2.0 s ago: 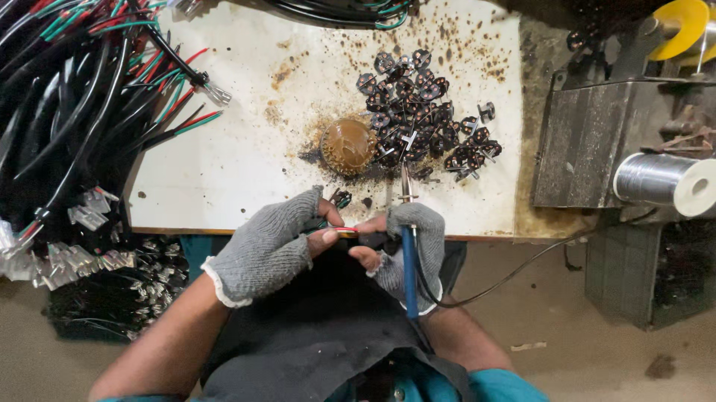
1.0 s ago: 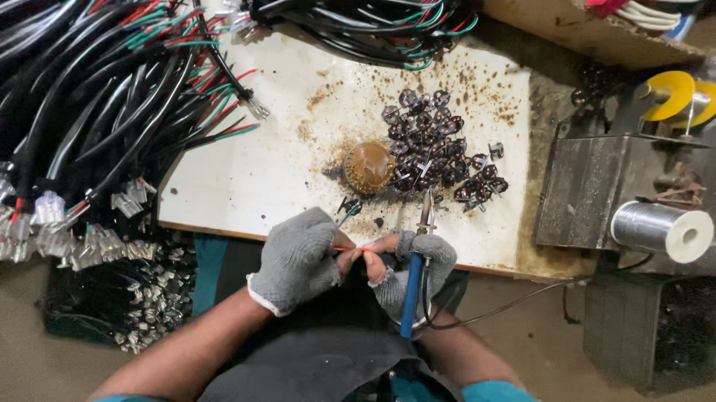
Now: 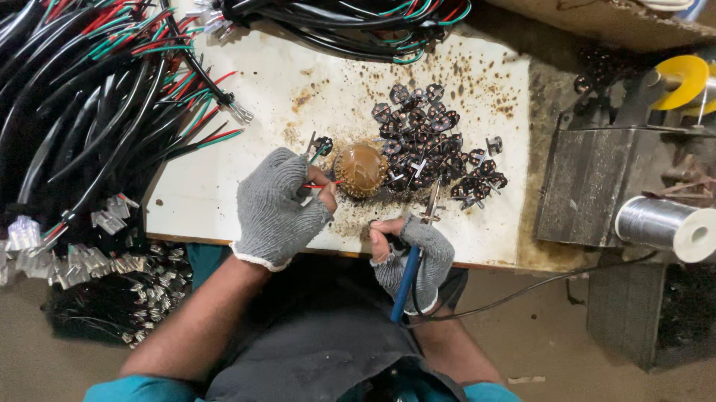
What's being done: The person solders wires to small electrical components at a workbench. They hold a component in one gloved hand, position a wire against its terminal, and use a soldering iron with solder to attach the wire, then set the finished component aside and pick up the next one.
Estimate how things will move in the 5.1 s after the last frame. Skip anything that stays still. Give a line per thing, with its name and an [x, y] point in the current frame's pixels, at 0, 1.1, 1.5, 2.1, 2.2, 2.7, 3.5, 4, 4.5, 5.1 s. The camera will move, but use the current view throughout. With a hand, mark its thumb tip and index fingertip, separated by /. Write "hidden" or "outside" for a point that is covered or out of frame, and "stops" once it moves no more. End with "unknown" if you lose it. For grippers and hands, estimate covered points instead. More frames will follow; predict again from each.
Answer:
blue-handled soldering iron: [416, 250] [392, 245] [387, 249] [397, 281] [395, 285] [388, 293] [389, 289] [396, 291] stops
black cable with round component attached: [312, 185] [343, 227] stops
left hand: [332, 187]/[321, 186] [341, 234]/[330, 231] [341, 232]/[331, 229] [342, 224]/[334, 222] [343, 226]/[334, 223] [340, 240]/[335, 231] [344, 232]/[334, 228] [346, 231]/[337, 229] [345, 234]/[338, 227] [348, 229]/[337, 227]
right hand: [374, 230]/[385, 229] [351, 235]/[363, 215] [352, 234]/[358, 215] [366, 280]/[380, 246] [367, 279]/[376, 256] [368, 283]/[368, 269] [368, 278]/[368, 264] [377, 279]/[378, 265] [379, 279]/[382, 262] [381, 274]/[382, 259]

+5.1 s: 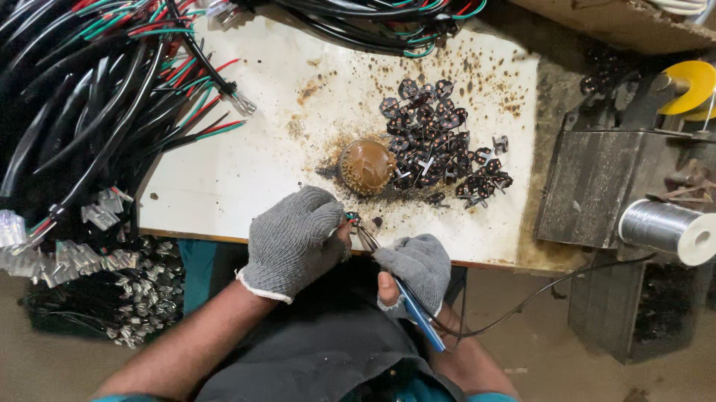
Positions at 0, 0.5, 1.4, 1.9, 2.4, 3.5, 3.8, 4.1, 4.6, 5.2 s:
blue-handled soldering iron: [399, 285] [391, 289] [399, 282] [414, 241] [377, 257] [396, 236] [388, 251] [380, 254] [386, 252] [371, 255]
left hand: [347, 225]/[336, 223] [348, 227]/[337, 223] [348, 223]/[337, 219] [345, 218]/[336, 216] [344, 220]/[336, 217] [345, 222]/[338, 218] [346, 220]/[336, 220] [345, 219]/[335, 219] [343, 218]/[337, 217] [333, 218]/[329, 219]
right hand: [380, 272]/[380, 256] [375, 271]/[373, 258] [375, 268]/[380, 253] [385, 230]/[399, 215] [363, 237]/[366, 234] [375, 219]/[371, 213] [368, 232]/[372, 235] [359, 239]/[362, 236] [365, 242]/[363, 232] [351, 250]/[348, 244]

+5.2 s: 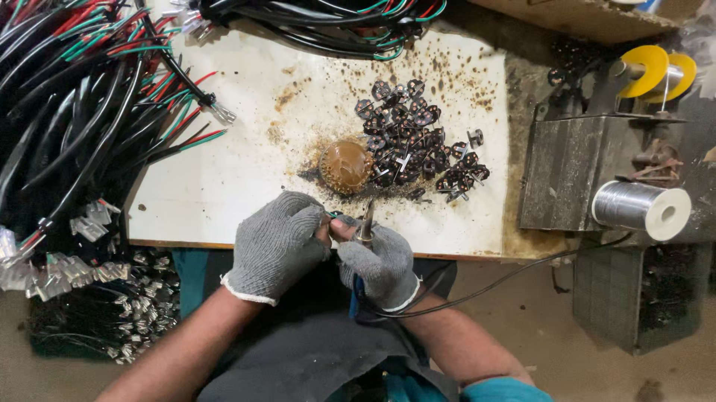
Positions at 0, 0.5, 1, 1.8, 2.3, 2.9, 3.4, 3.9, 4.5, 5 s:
blue-handled soldering iron: [361, 257] [367, 257] [448, 241] [409, 255] [397, 244] [409, 240] [376, 242] [354, 250] [394, 248] [402, 244]
black cable with round component attached: [331, 218] [282, 243] hidden hidden hidden hidden hidden hidden hidden hidden
small round black component: hidden hidden hidden [356, 234] [339, 246] [306, 236] [302, 230] [294, 234] [320, 228] [346, 222]
left hand: [322, 222]/[318, 223] [276, 263]/[274, 242] [374, 239]/[388, 150] [344, 267]/[337, 240] [326, 260]/[334, 248] [310, 238]/[314, 227] [313, 238]/[311, 216] [304, 238]/[297, 219] [328, 243]/[324, 216] [345, 240]/[346, 216]
right hand: [342, 253]/[338, 247] [354, 238]/[338, 220] [408, 213]/[422, 219] [363, 232]/[393, 229] [341, 248]/[361, 244] [379, 224]/[378, 214] [356, 231]/[348, 220] [330, 235]/[331, 226] [366, 235]/[360, 221] [364, 228]/[368, 221]

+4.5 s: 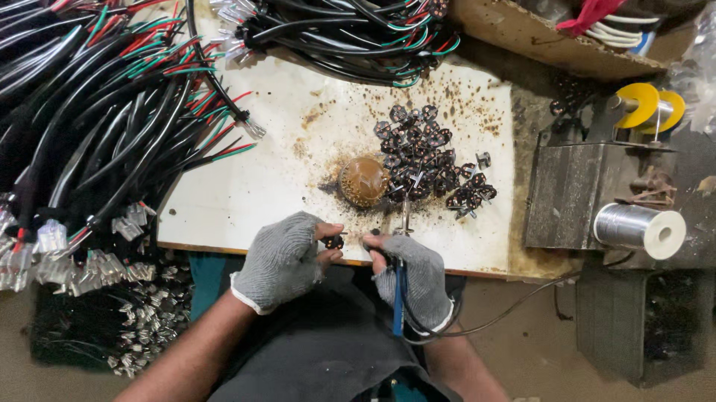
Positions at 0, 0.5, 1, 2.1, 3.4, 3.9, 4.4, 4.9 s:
blue-handled soldering iron: [402, 264] [410, 260] [386, 252] [452, 290] [431, 290] [426, 283] stops
black cable with red, green and white wires: [205, 68] [205, 68] [190, 43] [324, 291] [334, 287] [336, 275] [337, 281] [338, 274]
small round black component: [332, 241] [357, 236] [350, 236] [357, 235] stops
left hand: [339, 256]/[336, 229] [355, 254]/[356, 231] [219, 92]/[189, 78] [266, 327]/[313, 271] [330, 290]/[338, 283] [344, 275]/[337, 282] [352, 291]/[351, 279] [356, 282]/[348, 276]
right hand: [375, 250]/[370, 236] [373, 243]/[378, 236] [348, 243]/[368, 240] [390, 275]/[399, 267] [371, 285]/[380, 280] [368, 279]/[375, 273] [366, 279]/[374, 275] [365, 277]/[379, 273]

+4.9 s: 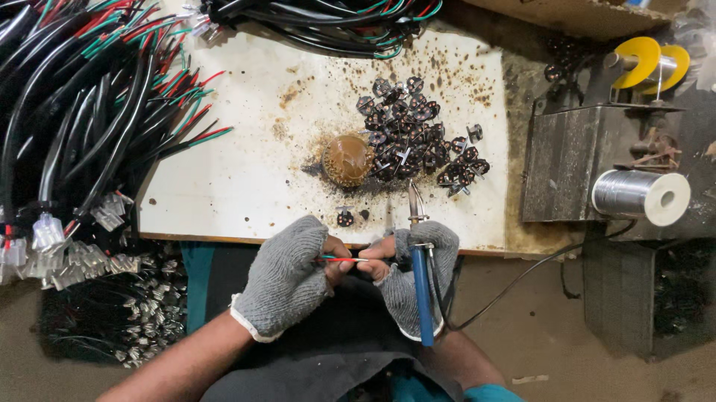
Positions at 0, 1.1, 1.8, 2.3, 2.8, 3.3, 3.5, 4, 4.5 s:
blue-handled soldering iron: [420, 259] [388, 255] [380, 249] [377, 246] [375, 249] [391, 281] [390, 284] [391, 285] [387, 290]
black cable with red, green and white wires: [324, 259] [292, 199] [294, 193] [294, 186] [278, 213] [315, 241] [318, 240] [322, 236] [325, 237]
left hand: [347, 267]/[339, 261] [322, 203]/[307, 200] [325, 194]/[311, 193] [320, 186]/[309, 184] [309, 208]/[299, 208] [330, 245]/[325, 238] [330, 251]/[325, 237] [329, 248]/[321, 234] [334, 252]/[323, 235]
right hand: [357, 262]/[371, 257] [349, 238]/[373, 229] [342, 240]/[369, 225] [342, 234]/[364, 226] [344, 235]/[349, 220] [361, 289]/[374, 248] [365, 285]/[372, 253] [366, 273]/[369, 257] [364, 276]/[362, 261]

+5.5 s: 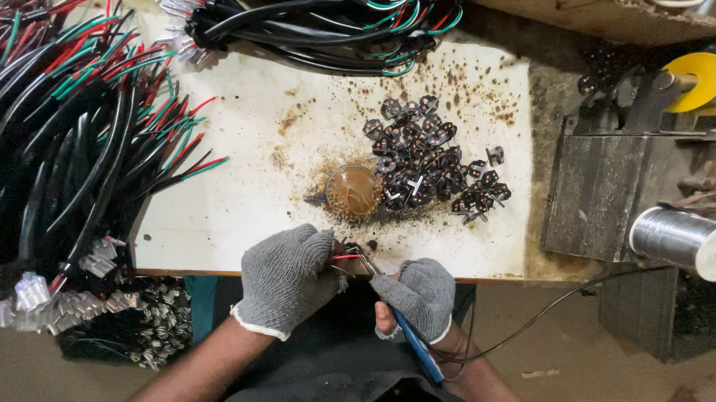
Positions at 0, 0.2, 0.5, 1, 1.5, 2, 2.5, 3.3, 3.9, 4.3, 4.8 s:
blue-handled soldering iron: [398, 313] [392, 314] [394, 313] [404, 317] [404, 316] [422, 281] [393, 271] [393, 267] [392, 266] [394, 268] [407, 307]
right hand: [379, 299]/[373, 281] [371, 304]/[368, 286] [366, 303]/[361, 286] [385, 299]/[379, 283] [387, 300]/[381, 285] [387, 273]/[392, 268] [359, 259]/[366, 239] [356, 253]/[366, 240] [351, 253]/[366, 238] [355, 252]/[366, 243] [376, 303]/[385, 276]

